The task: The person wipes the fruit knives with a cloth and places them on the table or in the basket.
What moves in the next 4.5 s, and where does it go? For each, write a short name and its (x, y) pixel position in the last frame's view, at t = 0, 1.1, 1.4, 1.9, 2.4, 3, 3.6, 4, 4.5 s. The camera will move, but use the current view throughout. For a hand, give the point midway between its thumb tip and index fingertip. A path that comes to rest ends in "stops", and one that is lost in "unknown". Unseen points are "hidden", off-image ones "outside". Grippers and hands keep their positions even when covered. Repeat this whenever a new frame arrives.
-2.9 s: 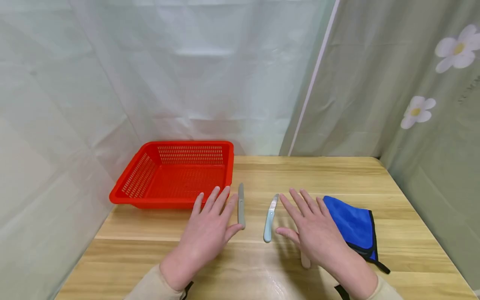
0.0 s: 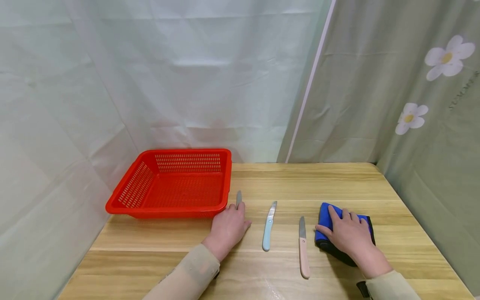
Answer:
blue cloth with black trim: (343, 231) (336, 232) (334, 232) (332, 229) (318, 222) (298, 216) (281, 212) (275, 214) (269, 216)
left hand: (237, 218) (230, 215) (230, 217) (232, 216) (233, 218) (235, 215) (231, 209) stops
right hand: (317, 216) (322, 219) (322, 220) (319, 215) (303, 205) (282, 201) (265, 200) (259, 205) (252, 208)

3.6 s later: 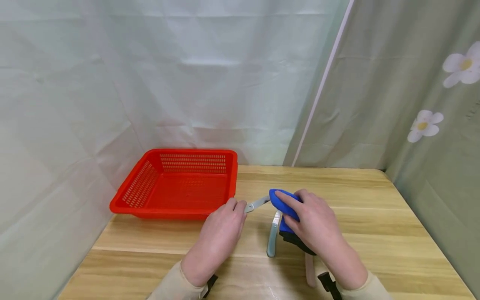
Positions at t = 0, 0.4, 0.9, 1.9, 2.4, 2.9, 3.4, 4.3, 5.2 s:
blue cloth with black trim: (289, 219) (284, 221) (277, 223) (281, 221) (288, 218) (296, 216) (293, 214) (276, 224) (287, 218)
right hand: (272, 205) (265, 210) (258, 213) (263, 210) (271, 206) (279, 202) (276, 201) (256, 216) (270, 206)

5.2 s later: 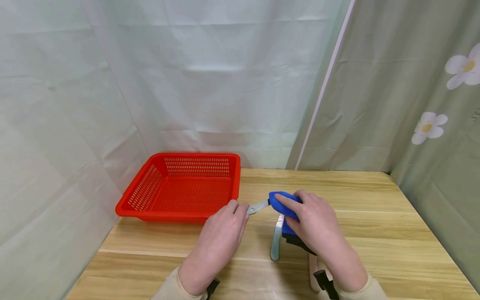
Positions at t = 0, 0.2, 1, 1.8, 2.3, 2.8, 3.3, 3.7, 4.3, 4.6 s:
blue cloth with black trim: (289, 221) (293, 219) (300, 217) (295, 216) (294, 216) (285, 221) (279, 225) (279, 225) (287, 221) (291, 219)
right hand: (273, 208) (276, 206) (284, 203) (279, 203) (278, 204) (267, 211) (260, 217) (261, 218) (269, 211) (275, 206)

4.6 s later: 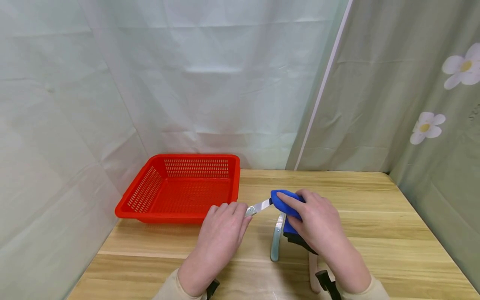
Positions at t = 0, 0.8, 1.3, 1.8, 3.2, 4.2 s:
blue cloth with black trim: (291, 219) (298, 217) (280, 223) (277, 226) (296, 217) (299, 216)
right hand: (274, 207) (280, 203) (263, 214) (258, 219) (280, 203) (284, 202)

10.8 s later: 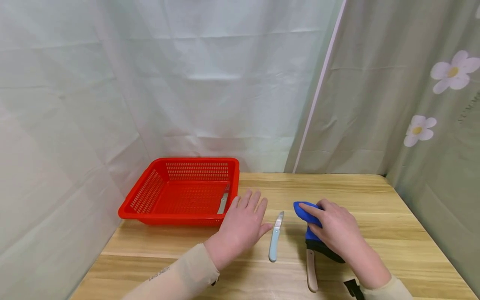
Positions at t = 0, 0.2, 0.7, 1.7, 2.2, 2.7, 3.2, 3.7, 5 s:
light blue handled fruit knife: (275, 236) (275, 236) (275, 236) (277, 234) (277, 233) (276, 230) (276, 231) (274, 230) (251, 212)
blue cloth with black trim: (314, 229) (316, 232) (319, 235) (322, 240) (321, 240) (322, 240) (323, 241) (324, 240) (309, 228)
left hand: (260, 214) (264, 219) (268, 228) (269, 237) (269, 238) (262, 237) (259, 235) (257, 236) (240, 219)
right hand: (297, 217) (299, 219) (302, 224) (304, 229) (304, 229) (306, 229) (306, 230) (306, 229) (291, 215)

